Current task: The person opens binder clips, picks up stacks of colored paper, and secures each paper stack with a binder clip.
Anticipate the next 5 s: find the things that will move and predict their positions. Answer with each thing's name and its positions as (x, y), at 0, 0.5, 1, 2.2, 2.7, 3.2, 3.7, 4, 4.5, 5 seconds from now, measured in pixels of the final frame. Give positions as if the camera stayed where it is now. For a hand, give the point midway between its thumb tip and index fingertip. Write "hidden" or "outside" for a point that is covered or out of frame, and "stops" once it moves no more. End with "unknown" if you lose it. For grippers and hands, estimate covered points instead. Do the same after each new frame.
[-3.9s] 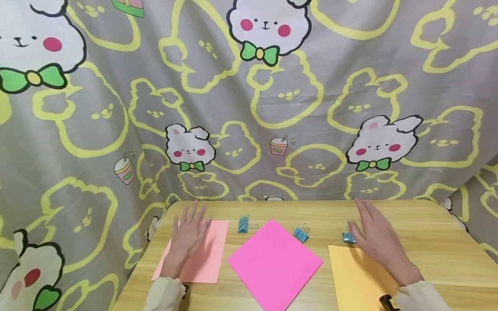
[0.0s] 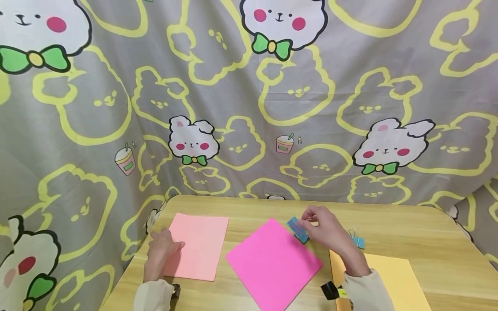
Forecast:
light pink paper stack: (195, 247) (196, 245) (196, 245) (193, 214) (196, 214) (198, 215) (198, 215) (199, 222) (201, 216) (204, 212)
blue binder clip: (296, 226) (327, 235) (336, 238) (343, 234) (347, 231) stops
left hand: (172, 242) (173, 237) (178, 236) (175, 217) (180, 218) (184, 220) (185, 222) (188, 223) stops
right hand: (301, 225) (331, 231) (340, 232) (350, 231) (351, 229) stops

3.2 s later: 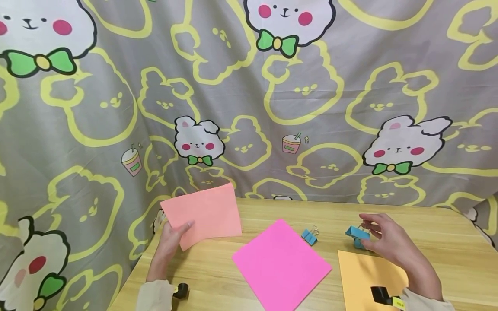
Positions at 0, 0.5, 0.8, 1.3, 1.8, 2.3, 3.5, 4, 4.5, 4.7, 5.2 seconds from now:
light pink paper stack: (204, 215) (204, 215) (205, 223) (207, 216) (209, 213) (211, 212) (221, 216) (226, 217) (232, 220) (236, 220) (241, 220)
blue binder clip: (357, 233) (357, 234) (357, 233) (357, 235) (357, 235) (356, 234) (350, 230) (353, 228) (344, 226) (342, 223) (338, 222)
left hand: (190, 220) (191, 222) (194, 223) (195, 223) (196, 222) (197, 223) (206, 223) (211, 225) (217, 226) (221, 226) (226, 226)
right hand: (363, 231) (362, 230) (363, 231) (363, 232) (363, 232) (363, 231) (362, 230) (363, 228) (358, 226) (357, 222) (354, 219)

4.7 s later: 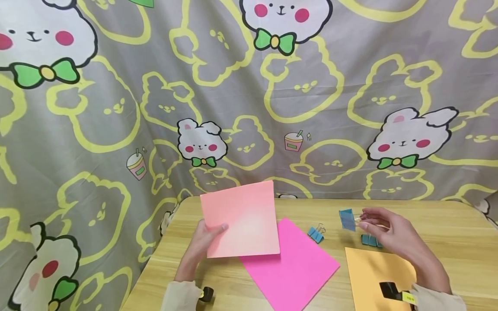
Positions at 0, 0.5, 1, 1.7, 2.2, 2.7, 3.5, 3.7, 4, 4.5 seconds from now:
light pink paper stack: (240, 219) (246, 219) (251, 220) (260, 223) (268, 229) (268, 229) (271, 229) stops
blue binder clip: (347, 219) (343, 218) (337, 217) (331, 219) (327, 218) (320, 220) (312, 220) (310, 221) (307, 223) (305, 223)
left hand: (226, 226) (231, 226) (236, 227) (245, 229) (253, 233) (253, 232) (256, 232) stops
right hand: (363, 218) (360, 215) (354, 214) (347, 215) (343, 214) (336, 217) (328, 216) (327, 216) (322, 218) (320, 218)

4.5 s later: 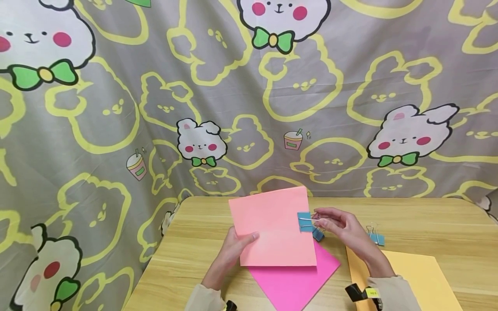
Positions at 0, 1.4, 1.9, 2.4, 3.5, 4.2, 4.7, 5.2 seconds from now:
light pink paper stack: (274, 227) (285, 241) (283, 249) (280, 252) (225, 227) (212, 234) stops
blue binder clip: (305, 222) (312, 223) (302, 227) (299, 225) (233, 196) (218, 205) (217, 209) (216, 210)
blue binder clip: (318, 235) (318, 235) (318, 235) (318, 235) (318, 235) (316, 234) (323, 230) (338, 228)
left hand: (258, 231) (252, 235) (249, 243) (249, 240) (201, 224) (189, 234) (187, 237) (187, 238)
right hand: (320, 217) (326, 211) (313, 214) (309, 212) (320, 223) (321, 229) (326, 229) (340, 225)

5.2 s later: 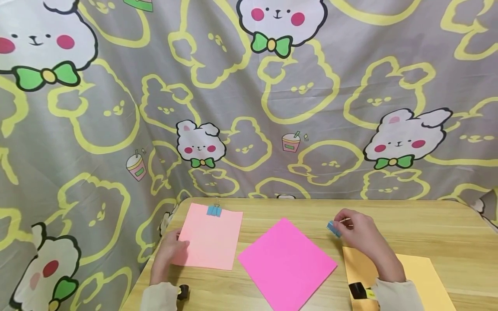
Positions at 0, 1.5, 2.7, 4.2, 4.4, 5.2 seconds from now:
blue binder clip: (334, 228) (359, 230) stops
right hand: (336, 226) (364, 228) stops

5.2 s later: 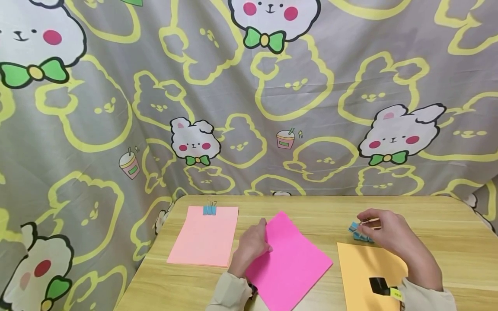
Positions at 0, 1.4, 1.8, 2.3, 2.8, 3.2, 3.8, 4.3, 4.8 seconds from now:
magenta paper stack: (286, 259) (272, 209) (272, 209) (275, 206) (275, 206) (277, 209) (278, 210) (281, 215) (282, 216)
blue binder clip: (355, 228) (353, 228) (352, 227) (354, 229) (354, 229) (354, 227) (349, 224) (345, 223) (342, 219)
left hand: (271, 241) (253, 210) (255, 214) (260, 218) (260, 219) (260, 219) (262, 220) stops

